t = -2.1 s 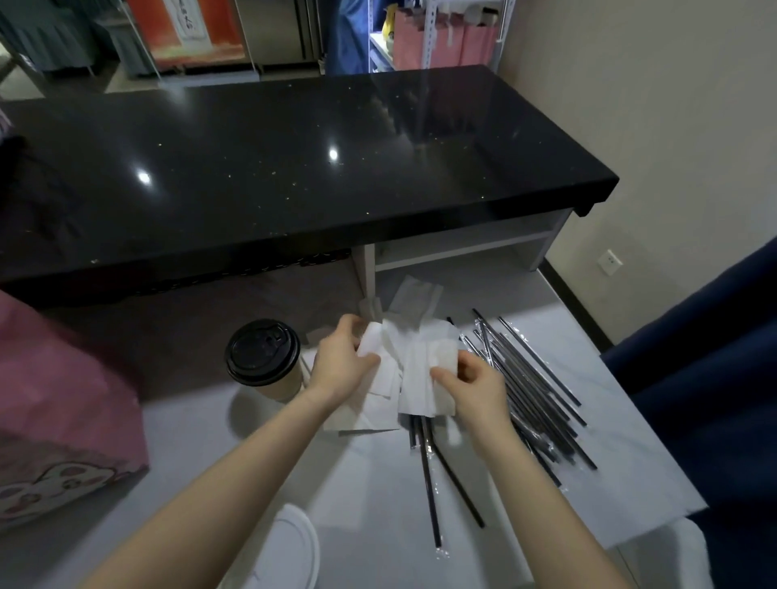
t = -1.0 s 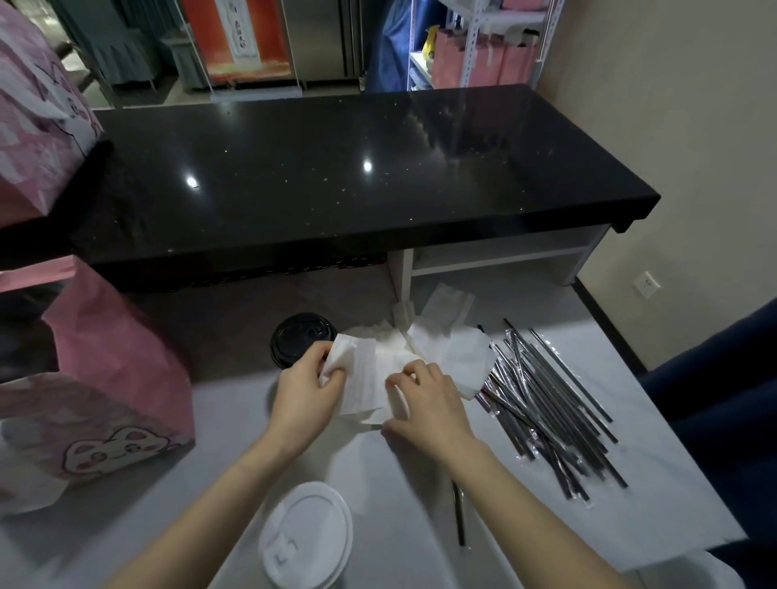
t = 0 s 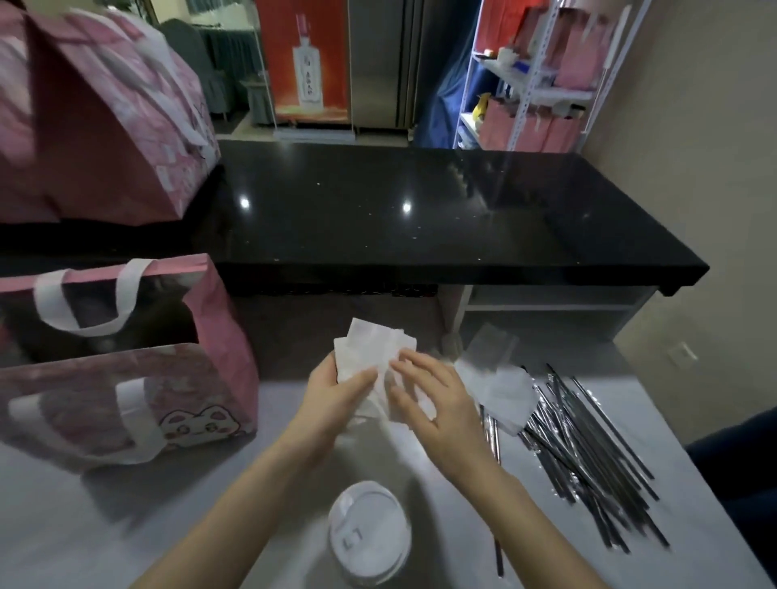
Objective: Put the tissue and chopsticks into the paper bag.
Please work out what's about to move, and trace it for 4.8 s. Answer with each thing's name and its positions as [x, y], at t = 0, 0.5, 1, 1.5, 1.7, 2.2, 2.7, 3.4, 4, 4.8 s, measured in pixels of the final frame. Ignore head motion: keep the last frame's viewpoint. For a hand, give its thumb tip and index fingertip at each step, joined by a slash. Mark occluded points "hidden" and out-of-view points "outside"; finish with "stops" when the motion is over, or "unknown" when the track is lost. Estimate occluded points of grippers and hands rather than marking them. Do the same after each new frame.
white tissues: [374, 364] [139, 310] [68, 293] [76, 362] hidden hidden hidden hidden hidden hidden
wrapped black chopsticks: hidden hidden hidden hidden hidden hidden [570, 453] [566, 430] [238, 306] [78, 351]
left hand: [377, 369]/[379, 353] [125, 313]/[118, 284] [3, 348]/[4, 275] [11, 377]/[13, 267] [58, 306]/[53, 295] [482, 414]/[487, 410] [554, 455]/[566, 427] [546, 425]/[565, 402] [218, 309]/[217, 296] outside
right hand: [394, 387]/[392, 361] [139, 308]/[156, 288] [81, 278]/[83, 283] [71, 360]/[92, 318] [187, 322]/[186, 318] [520, 454]/[530, 437] [576, 457]/[583, 453] [582, 445]/[574, 431] [262, 307]/[247, 289] [125, 337]/[98, 327]

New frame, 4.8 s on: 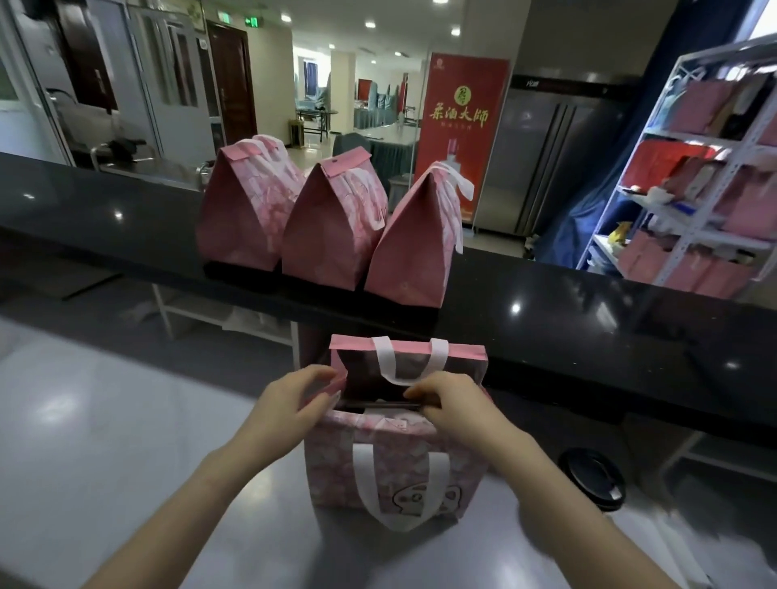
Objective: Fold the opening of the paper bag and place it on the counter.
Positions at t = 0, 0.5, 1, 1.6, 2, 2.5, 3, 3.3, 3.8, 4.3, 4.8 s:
pink paper bag with white handles: [396, 443] [401, 430] [398, 435] [405, 436] [408, 434] [410, 427] [410, 436] [413, 435] [414, 438] stops
left hand: [334, 390]/[341, 371] [363, 400]/[361, 322] [366, 383]/[360, 338] [354, 382]/[355, 357] [344, 392]/[353, 360] [347, 373]/[349, 347] [343, 382]/[345, 371] [346, 382]/[344, 379] [338, 383]/[344, 383] [339, 389]/[342, 391] [349, 413]/[354, 392]
right hand: [426, 404]/[403, 388] [447, 366]/[441, 323] [441, 368]/[431, 355] [469, 394]/[448, 372] [462, 409]/[459, 363] [459, 396]/[468, 350] [470, 396]/[463, 377] [480, 391]/[468, 378] [478, 397]/[469, 378] [484, 395]/[479, 393] [478, 422]/[477, 405]

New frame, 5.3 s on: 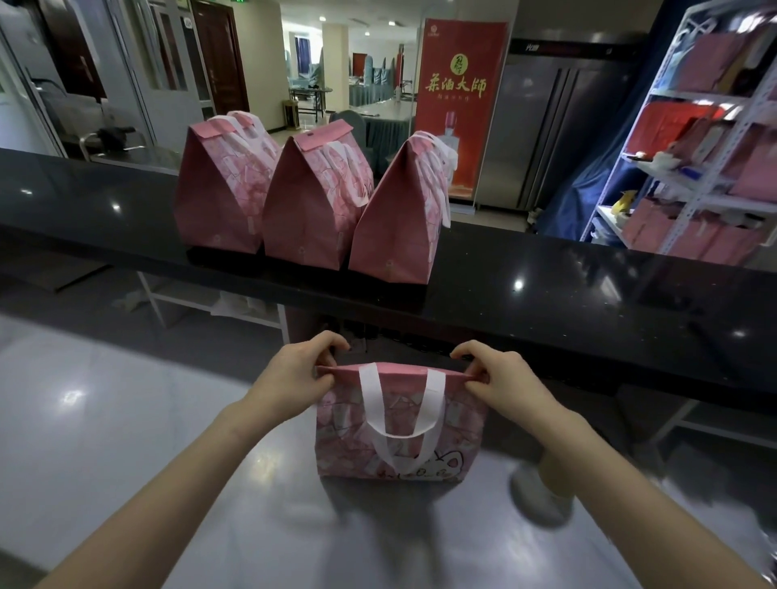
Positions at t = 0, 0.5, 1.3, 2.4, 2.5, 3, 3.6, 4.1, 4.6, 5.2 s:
pink paper bag with white handles: [398, 421] [397, 424] [398, 419] [345, 474] [338, 476] [319, 470] [50, 406] outside [120, 189] [187, 184]
left hand: [330, 379]/[347, 352] [392, 370]/[386, 361] [361, 367]/[360, 350] [307, 493]/[286, 542] [301, 532]/[293, 547] outside/[241, 526] outside outside [39, 207]/[8, 148] [119, 201]/[112, 156]
right hand: [468, 384]/[451, 357] [424, 370]/[419, 364] [428, 360]/[430, 347] outside/[374, 514] outside/[374, 519] outside/[344, 507] [4, 520]/outside outside [87, 217]/[81, 158] [157, 210]/[152, 161]

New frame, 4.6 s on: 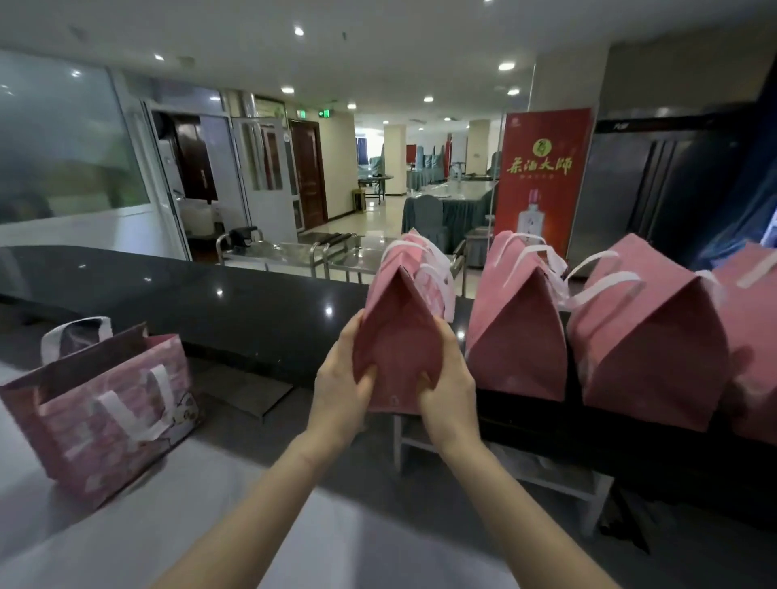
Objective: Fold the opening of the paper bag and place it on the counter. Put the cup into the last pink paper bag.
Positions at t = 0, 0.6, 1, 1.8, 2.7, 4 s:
pink paper bag with white handles: [404, 328] [427, 305] [411, 303] stops
pink paper bag with white handles: [107, 413] [107, 413] [107, 413] [112, 407] outside outside
left hand: [371, 369]/[363, 309] [390, 337]/[390, 291] [314, 339]/[311, 303] [64, 412]/[63, 420] outside outside
right hand: [423, 379]/[436, 314] [434, 348]/[443, 297] [340, 326]/[333, 298] [152, 365]/[137, 359] outside outside

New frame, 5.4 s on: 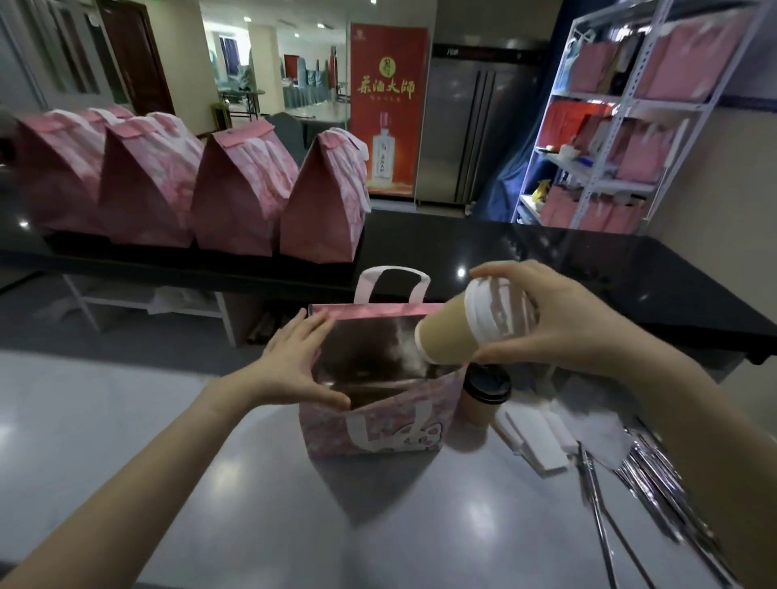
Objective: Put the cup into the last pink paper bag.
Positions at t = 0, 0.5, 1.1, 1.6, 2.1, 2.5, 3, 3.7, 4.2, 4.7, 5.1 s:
paper cup with white lid: [474, 322] [373, 408] [345, 409] [355, 421] [354, 420] [369, 407] stops
paper cup with black lid: [484, 392] [484, 392] [484, 392] [484, 392] [484, 392] [483, 388] [481, 381] [517, 339] [436, 351] [413, 394] [410, 413]
left hand: [351, 403]/[333, 311] [333, 428]/[336, 321] [320, 457]/[339, 332] [321, 449]/[333, 327] [332, 445]/[343, 324] [378, 421]/[389, 327] [386, 419]/[381, 323] [388, 422]/[386, 327] [383, 419]/[380, 324] [377, 449]/[379, 330] [371, 462]/[386, 341]
right hand: [478, 361]/[465, 274] [369, 439]/[358, 367] [338, 432]/[328, 368] [353, 424]/[336, 387] [345, 432]/[332, 375] [444, 411]/[442, 395] [474, 393]/[476, 353] [513, 369]/[512, 302] [435, 377]/[421, 302] [413, 418]/[394, 355] [421, 428]/[398, 373]

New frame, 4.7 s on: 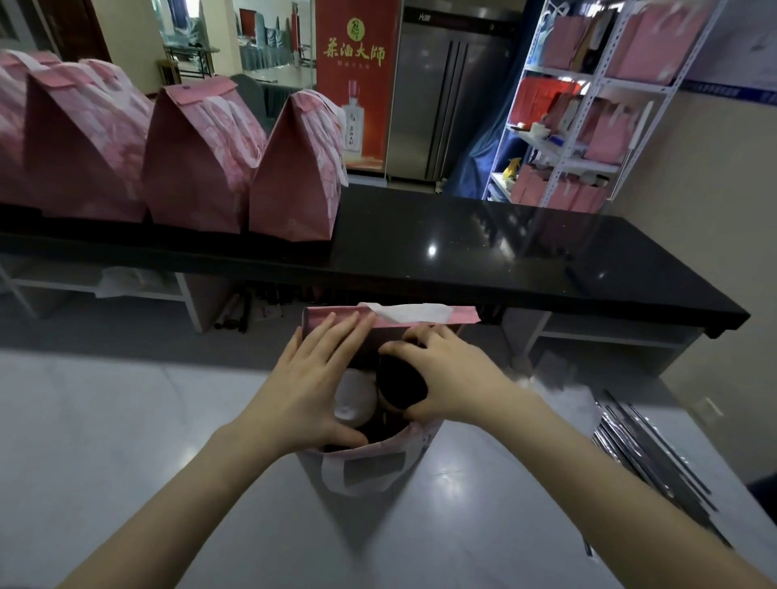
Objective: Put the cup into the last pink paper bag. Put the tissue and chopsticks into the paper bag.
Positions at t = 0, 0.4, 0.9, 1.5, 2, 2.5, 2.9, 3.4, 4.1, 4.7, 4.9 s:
pink paper bag with white handles: [374, 407] [374, 407] [374, 407] [374, 407] [359, 375] [295, 373] stops
paper cup with black lid: [402, 380] [396, 398] [390, 407] [392, 384] hidden hidden hidden hidden hidden hidden hidden
white tissues: [513, 409] [513, 409] [513, 409] [513, 409] [513, 409] [513, 409] [513, 400] [514, 403] [522, 395] [547, 363] [516, 327]
left hand: [367, 439]/[368, 314] [360, 454]/[374, 326] [345, 427]/[361, 306] [346, 383]/[352, 296] [338, 366]/[329, 306] [472, 351]/[474, 344] [505, 395]/[499, 378] [497, 399]/[509, 386] [490, 395]/[496, 382] [558, 370]/[536, 331] [513, 329]/[507, 307]
right hand: [403, 405]/[381, 339] [409, 413]/[384, 358] [408, 420]/[378, 374] [403, 367]/[419, 348] [425, 351]/[412, 338] [511, 364]/[507, 347] [517, 405]/[520, 387] [517, 409]/[517, 398] [534, 400]/[546, 400] [545, 370]/[545, 358] [520, 336]/[520, 307]

